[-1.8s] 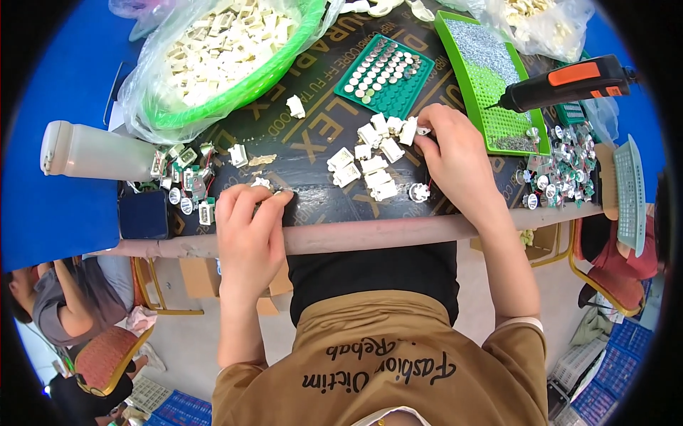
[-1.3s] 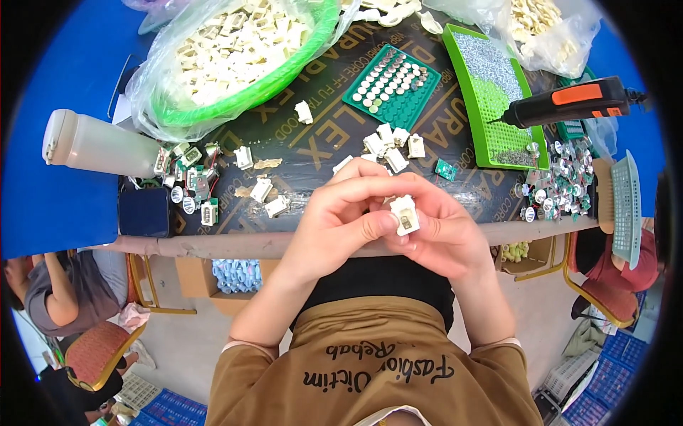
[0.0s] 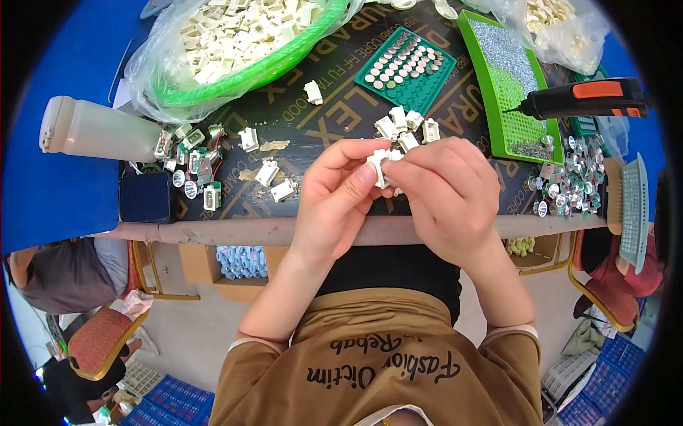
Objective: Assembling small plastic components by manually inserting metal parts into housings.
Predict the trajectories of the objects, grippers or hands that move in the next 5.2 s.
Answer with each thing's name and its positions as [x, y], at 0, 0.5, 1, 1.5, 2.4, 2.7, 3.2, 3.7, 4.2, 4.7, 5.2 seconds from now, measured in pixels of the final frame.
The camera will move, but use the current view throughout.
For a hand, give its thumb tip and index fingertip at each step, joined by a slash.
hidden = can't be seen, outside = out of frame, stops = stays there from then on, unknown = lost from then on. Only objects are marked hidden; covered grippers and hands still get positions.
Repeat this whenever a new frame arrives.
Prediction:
white plastic battery housing: [379, 168] [380, 164] [379, 161] [371, 162] [376, 158] [378, 156] [378, 149] [384, 165] [390, 179] [332, 190] [312, 190]
silver button cell: hidden hidden hidden hidden hidden [417, 90] [389, 153] [395, 170] hidden hidden hidden
right hand: [405, 182]/[400, 163] [400, 78]/[401, 76] [411, 156]/[407, 149] [390, 205]/[383, 158] [422, 74]/[419, 69] [426, 91]/[425, 86] [409, 165]/[401, 144] [416, 169]/[412, 161] [396, 180]/[390, 160] [450, 100]/[443, 94] [446, 146]/[445, 118]

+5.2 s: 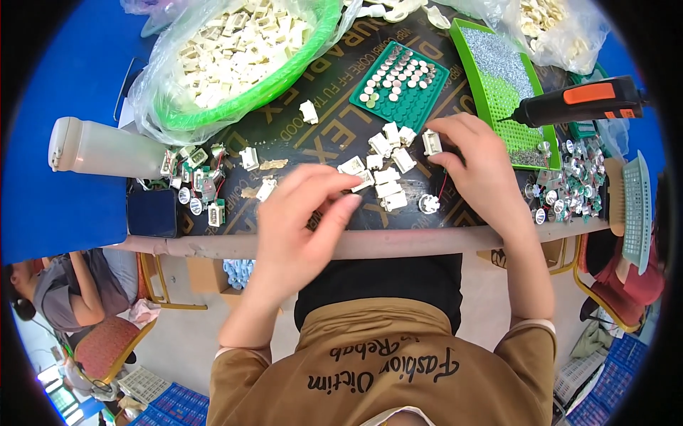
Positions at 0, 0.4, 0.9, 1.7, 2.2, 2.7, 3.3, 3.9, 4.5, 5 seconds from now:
white plastic battery housing: [307, 208] [293, 209] stops
white plastic battery housing: [431, 143] [378, 185] [374, 179] [378, 183] [375, 182] [369, 179] stops
left hand: [353, 206]/[356, 190] [367, 178]/[377, 161] [358, 180]/[367, 154] [360, 184]/[373, 161] [358, 183]/[371, 160] [353, 177]/[366, 154] [354, 180]/[365, 159] [349, 176]/[362, 154] [355, 181]/[366, 157] [353, 180]/[365, 156]
right hand: [440, 158]/[438, 131] [426, 122]/[418, 107] [411, 99]/[408, 96] [421, 98]/[417, 90] [409, 91]/[413, 90] [403, 178]/[399, 167] [399, 206]/[384, 177] [432, 115]/[431, 112] [419, 77]/[419, 75] [403, 149]/[408, 137]

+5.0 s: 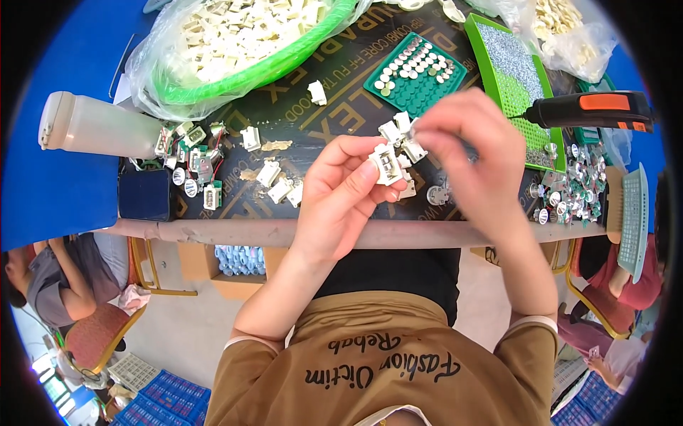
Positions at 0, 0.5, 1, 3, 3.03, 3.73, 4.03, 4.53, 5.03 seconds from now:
white plastic battery housing: [385, 165] [390, 171] [389, 174] [306, 159] stops
white plastic battery housing: [317, 93] [317, 93] [317, 93] hidden hidden [416, 153] [418, 160] [408, 157] [406, 144]
silver button cell: [412, 132] [397, 161] [398, 177] hidden hidden hidden hidden hidden hidden
silver button cell: hidden hidden hidden hidden hidden [435, 75] [441, 94] [418, 148] [419, 148]
left hand: [366, 167]/[379, 142] [373, 171]/[386, 149] [375, 175]/[384, 153] [317, 105]/[333, 88] [315, 106]/[329, 92] [378, 130]/[410, 127] [410, 174]/[417, 130] [390, 145]/[394, 132] [392, 146]/[402, 125]
right hand: [421, 137]/[427, 125] [412, 175]/[416, 157] [416, 187]/[416, 170] [422, 132]/[423, 120] [422, 134]/[424, 122] [447, 79]/[448, 74] [454, 96]/[453, 91] [427, 150]/[424, 141] [431, 148]/[434, 134]

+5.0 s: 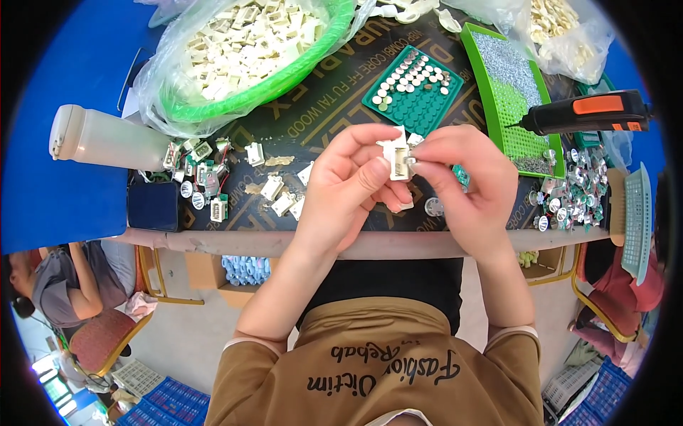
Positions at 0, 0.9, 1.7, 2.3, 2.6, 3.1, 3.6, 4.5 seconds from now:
white plastic battery housing: [397, 159] [387, 162] [387, 160] [385, 159] [386, 159] [386, 156] [396, 159] [397, 175]
silver button cell: hidden hidden hidden hidden hidden hidden [405, 153] [401, 171]
left hand: [385, 160]/[395, 139] [371, 155]/[384, 141] [371, 159]/[380, 141] [365, 150]/[381, 139] [367, 153]/[381, 139] [365, 152]/[380, 135] [373, 158]/[384, 140] [389, 171]/[395, 154]
right hand: [423, 161]/[425, 147] [456, 84]/[450, 79] [408, 158]/[407, 144] [456, 75]/[460, 78] [452, 79]/[456, 78] [455, 83]/[457, 83] [424, 150]/[419, 145] [409, 162]/[412, 150]

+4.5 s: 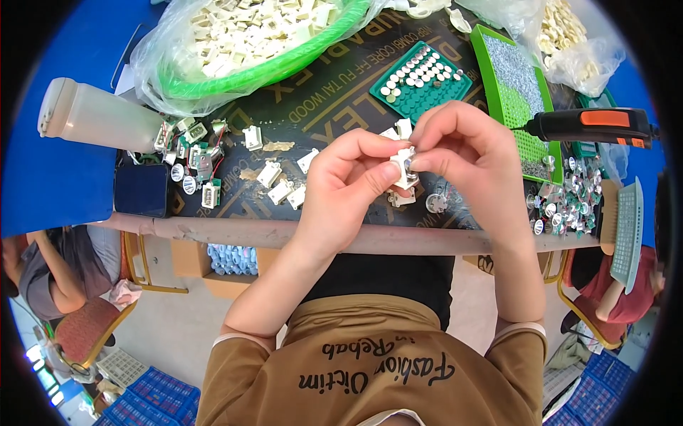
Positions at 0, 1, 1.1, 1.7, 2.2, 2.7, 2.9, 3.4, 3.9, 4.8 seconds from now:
silver button cell: [409, 164] [407, 167] [407, 167] [410, 160] [412, 164] [415, 167] [453, 139] hidden hidden hidden
left hand: [396, 164]/[404, 147] [391, 166]/[398, 153] [389, 166]/[397, 153] [387, 159]/[396, 142] [384, 157]/[398, 142] [389, 159]/[405, 146] [384, 159]/[399, 143] [383, 152]/[399, 136] [392, 159]/[401, 141] [387, 160]/[396, 142]
right hand: [417, 156]/[422, 144] [421, 170]/[424, 166] [420, 171]/[423, 166] [425, 167]/[421, 146] [427, 168]/[429, 155] [428, 171]/[426, 158] [456, 145]/[458, 130] [442, 170]/[436, 154] [424, 170]/[422, 160] [414, 188]/[417, 173]

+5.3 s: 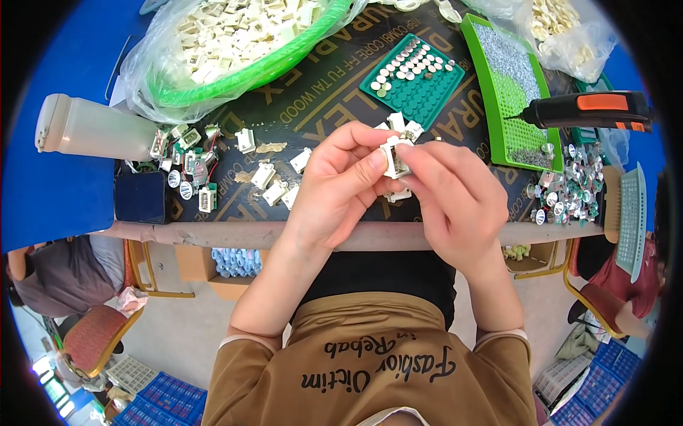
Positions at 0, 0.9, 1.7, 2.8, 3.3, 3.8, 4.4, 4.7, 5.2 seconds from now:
white plastic battery housing: [395, 158] [395, 157] [383, 145] [385, 146] [391, 149] [398, 156] [395, 160] [399, 161] [391, 161]
left hand: [375, 153]/[387, 136] [378, 156]/[381, 135] [359, 140]/[374, 120] unknown
right hand: [408, 175]/[409, 148] [411, 190]/[404, 162] [462, 146]/[458, 140] [420, 176]/[396, 142] [457, 160]/[458, 154] [424, 158]/[429, 150] [419, 161]/[420, 154] [420, 165]/[417, 155] [412, 165]/[413, 159]

